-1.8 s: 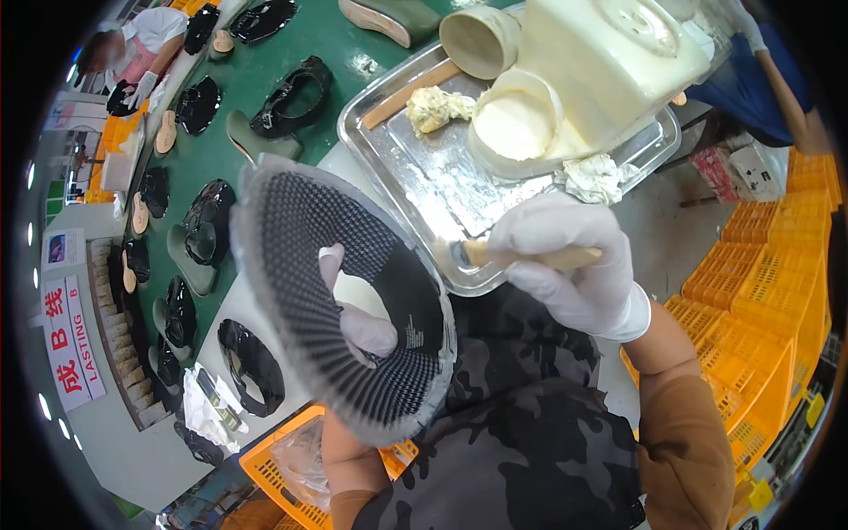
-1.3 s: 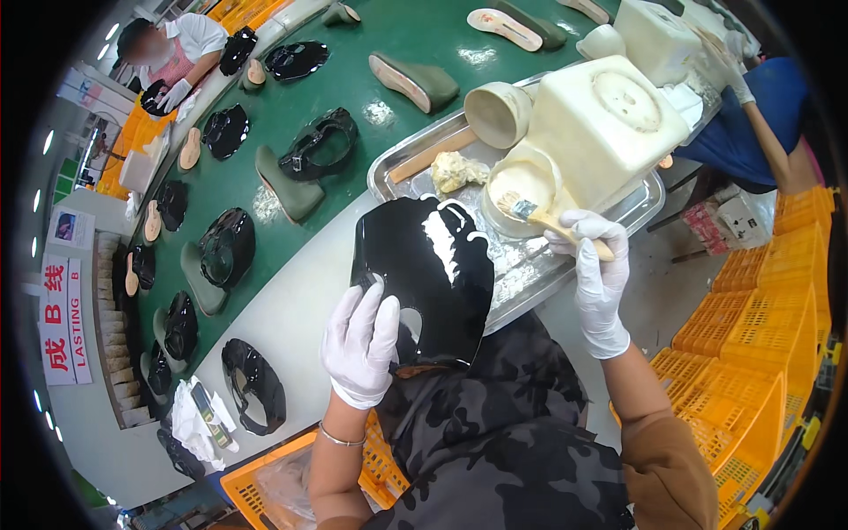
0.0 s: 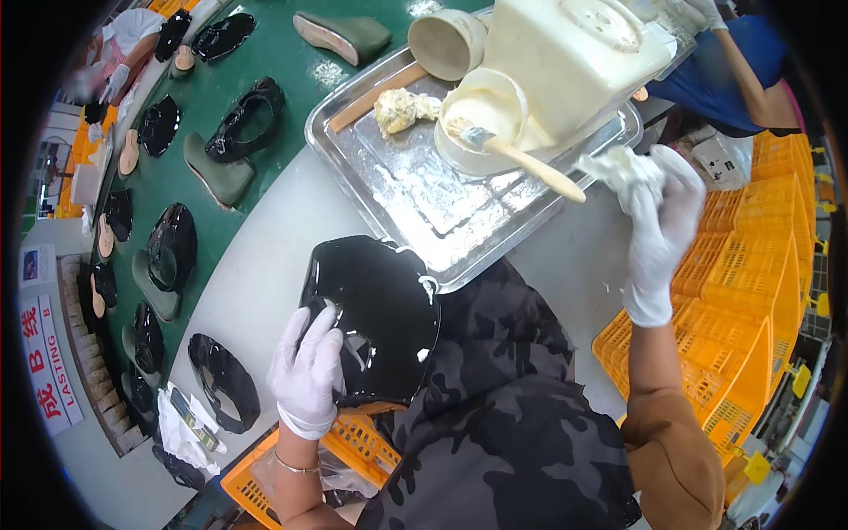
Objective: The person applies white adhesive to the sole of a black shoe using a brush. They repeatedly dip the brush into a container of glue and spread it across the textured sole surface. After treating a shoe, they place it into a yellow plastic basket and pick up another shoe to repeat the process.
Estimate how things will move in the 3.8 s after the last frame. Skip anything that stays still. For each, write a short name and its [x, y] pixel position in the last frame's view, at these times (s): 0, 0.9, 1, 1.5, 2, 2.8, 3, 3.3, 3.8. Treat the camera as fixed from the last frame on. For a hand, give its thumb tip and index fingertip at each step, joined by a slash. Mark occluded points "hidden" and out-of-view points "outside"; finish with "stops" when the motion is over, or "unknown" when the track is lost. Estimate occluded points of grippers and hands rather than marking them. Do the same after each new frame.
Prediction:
glossy black shoe upper: [371, 318] [378, 324] [376, 323] [375, 330] [289, 318] [321, 278] [284, 266] [277, 24] [322, 18]
crumpled white cloth: [623, 172] [441, 249] [441, 240] [466, 254] [548, 172] [554, 180] stops
left hand: [333, 349]/[336, 332] [343, 352]/[352, 333] [343, 352]/[352, 335] [339, 358]/[348, 340] [285, 345]/[272, 303] [353, 312]/[321, 268] [352, 301]/[294, 257] [260, 242]/[233, 220] [274, 238]/[247, 221]
right hand: [638, 184]/[662, 154] [464, 255]/[442, 244] [459, 251]/[439, 237] [490, 272]/[470, 253] [564, 185]/[558, 159] [423, 308]/[389, 327] [396, 297]/[375, 310] [323, 25]/[344, 20] [354, 18]/[359, 13]

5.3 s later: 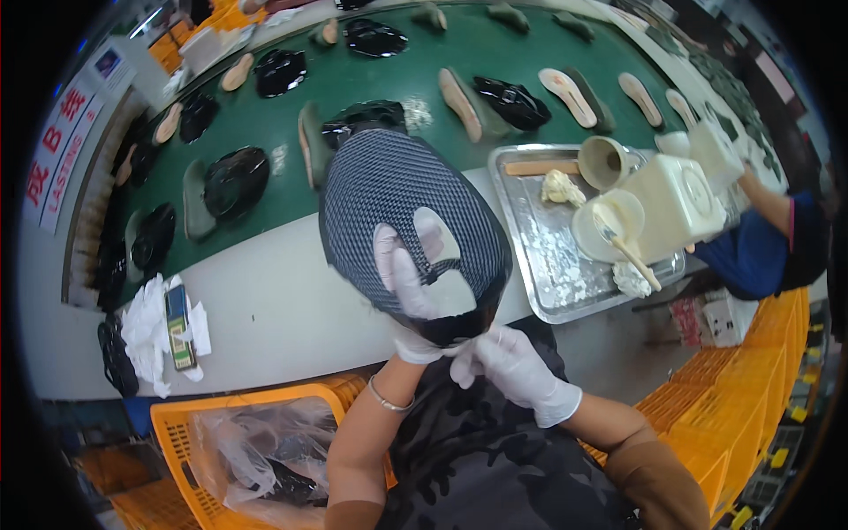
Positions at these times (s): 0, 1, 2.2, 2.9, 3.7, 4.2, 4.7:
wooden glue brush: [625, 250] [638, 229] [642, 255] [620, 240] [636, 263] [624, 272] [617, 283]
glossy black shoe upper: [416, 236] [490, 329] [511, 337] [489, 334] [479, 292] [485, 272] [467, 270]
left hand: [452, 269]/[403, 240] [492, 330]/[513, 300] [530, 327]/[540, 321] [504, 335]/[518, 309] [503, 305]/[494, 269] [506, 292]/[503, 247] [498, 282]/[483, 245]
right hand: [485, 337]/[462, 340] [641, 238]/[643, 219] [639, 259]/[636, 242] [627, 238]/[627, 227] [664, 257]/[646, 248] [649, 256]/[643, 251] [626, 267]/[625, 258]

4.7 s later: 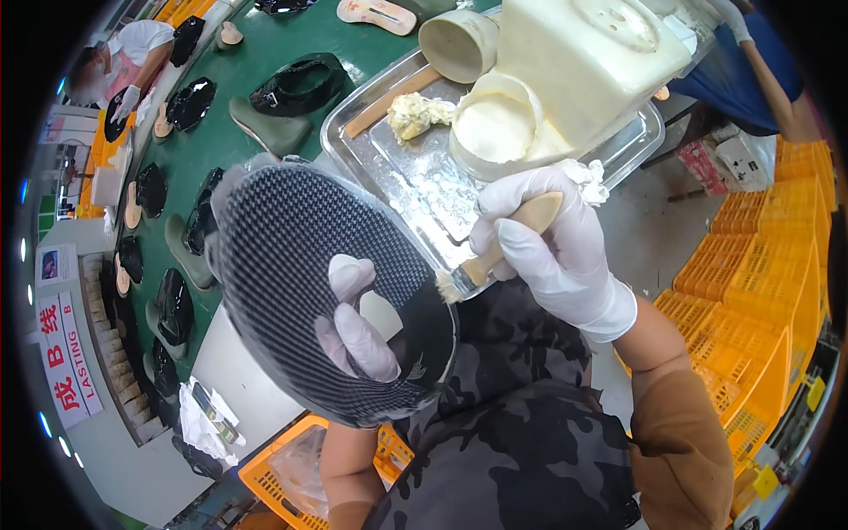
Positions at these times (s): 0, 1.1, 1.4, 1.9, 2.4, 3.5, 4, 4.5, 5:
wooden glue brush: [501, 249] [523, 344] [522, 300] [480, 225] [571, 205] [528, 160] [525, 162] [537, 164] [537, 164]
glossy black shoe upper: [335, 291] [304, 381] [317, 371] [310, 327] [306, 282] [257, 334] [279, 343] [342, 297] [352, 311]
left hand: [341, 315]/[302, 289] [346, 362]/[305, 363] [356, 354]/[321, 326] [367, 313]/[318, 260] [290, 315]/[266, 278] [282, 378]/[250, 363] [289, 364]/[256, 354] [321, 349]/[307, 326] [328, 356]/[318, 331]
right hand: [497, 227]/[496, 206] [549, 346]/[538, 294] [519, 312]/[528, 268] [475, 233]/[491, 200] [636, 168]/[615, 180] [608, 180]/[578, 158] [591, 170]/[567, 155] [665, 207]/[655, 184] [598, 230]/[609, 214]

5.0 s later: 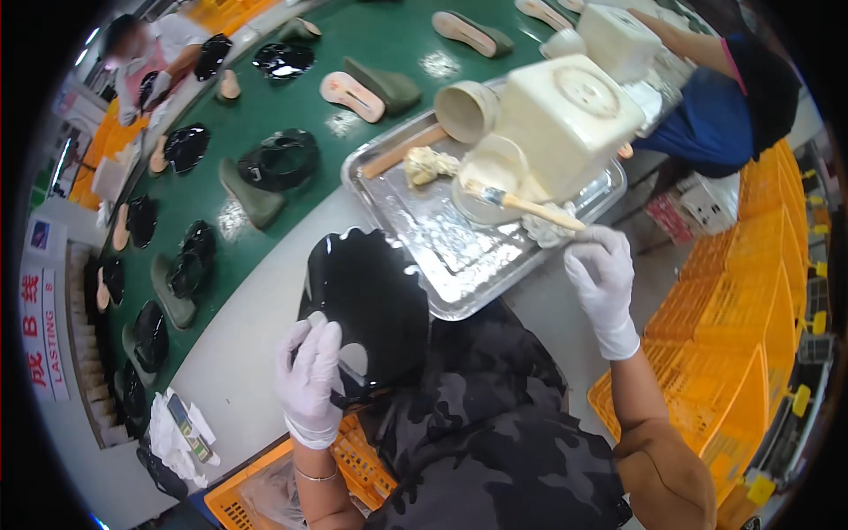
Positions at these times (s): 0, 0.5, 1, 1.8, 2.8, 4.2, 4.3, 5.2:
glossy black shoe upper: [367, 315] [396, 337] [390, 346] [387, 351] [313, 333] [304, 59] [332, 51] [329, 117]
crumpled white cloth: [549, 224] [610, 210] [436, 304] [396, 268] [575, 208] hidden hidden hidden
left hand: [337, 359]/[336, 327] [362, 372]/[376, 339] [361, 376]/[377, 345] [360, 380]/[374, 350] [303, 362]/[295, 321] [282, 282]/[258, 261] [288, 276]/[263, 257] [344, 340]/[301, 316]
right hand: [572, 258]/[580, 243] [621, 212]/[624, 201] [452, 313]/[443, 298] [414, 282]/[403, 277] [580, 224]/[579, 202] [334, 83]/[353, 74] [370, 67]/[379, 49] [281, 254]/[283, 242]

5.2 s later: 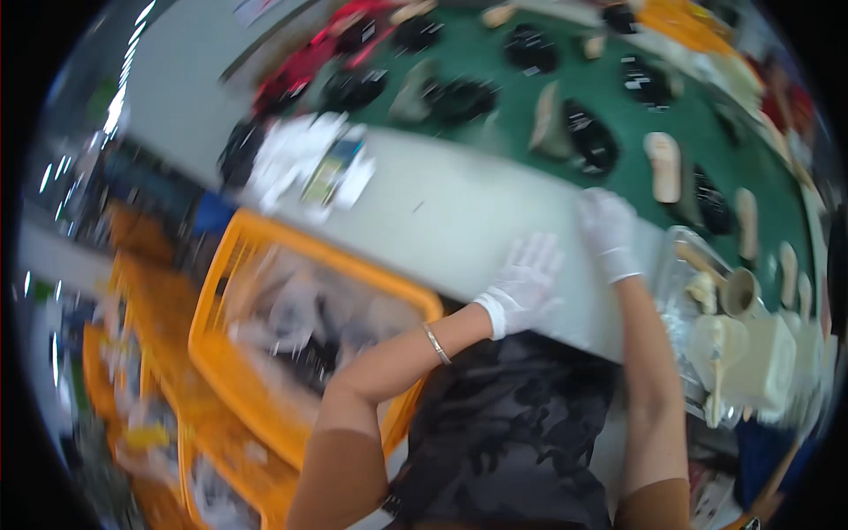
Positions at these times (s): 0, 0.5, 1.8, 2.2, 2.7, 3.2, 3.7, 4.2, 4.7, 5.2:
stack of black shoe uppers: hidden [287, 339] [287, 339] hidden hidden hidden hidden [311, 197] [428, 224] [432, 212]
clear plastic bag: [318, 325] [318, 325] [334, 337] hidden hidden hidden hidden [326, 321] stops
left hand: [557, 299]/[555, 250] [346, 355]/[340, 343] [279, 297]/[273, 293] [307, 308]/[290, 295] [357, 226]/[345, 206] [391, 209]/[380, 183] [389, 218]/[380, 186] [292, 208]/[237, 182] [428, 314]/[392, 289] [403, 295]/[398, 284]
right hand: [584, 201]/[591, 197] [592, 195]/[599, 184] [602, 201]/[608, 190] [596, 203]/[602, 198] [574, 207]/[586, 205] [574, 203]/[585, 203] [578, 202]/[588, 205] [525, 191]/[514, 179] [448, 264]/[456, 205] [529, 303]/[538, 268]

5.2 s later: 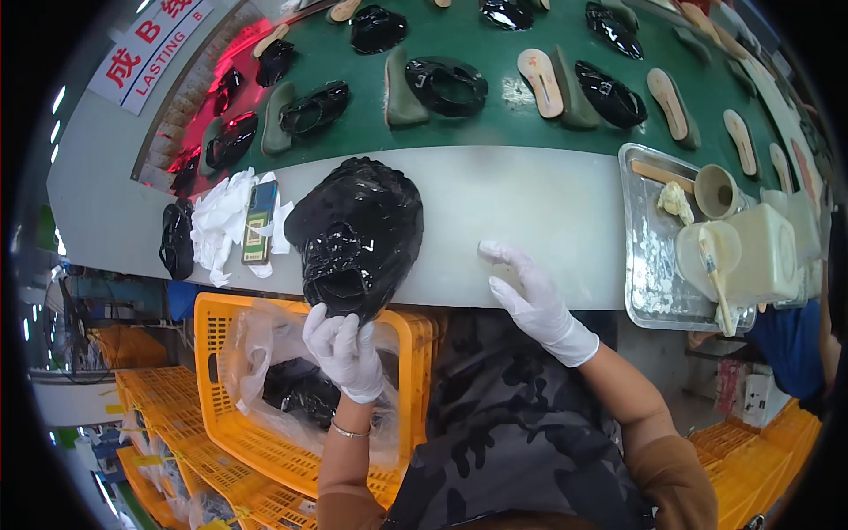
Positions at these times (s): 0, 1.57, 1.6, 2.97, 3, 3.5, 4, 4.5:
wooden glue brush: [717, 281] [717, 281] [717, 281] [744, 272] [748, 274] [723, 272] [738, 260] [750, 282]
glossy black shoe upper: hidden [584, 241] [585, 246] [622, 307] [623, 309] [632, 327] [625, 312] [626, 283]
left hand: [367, 325]/[355, 319] [570, 262]/[572, 236] [571, 266]/[573, 240] [630, 296]/[623, 301] [633, 298]/[625, 304] [642, 319]/[637, 320] [634, 302]/[628, 298] [628, 280]/[631, 270]
right hand: [495, 285]/[490, 248] [694, 342]/[700, 320] [702, 339]/[709, 319] [757, 273]/[756, 259] [763, 277]/[761, 261] [735, 269]/[746, 252] [750, 264]/[753, 250] [766, 284]/[765, 269]

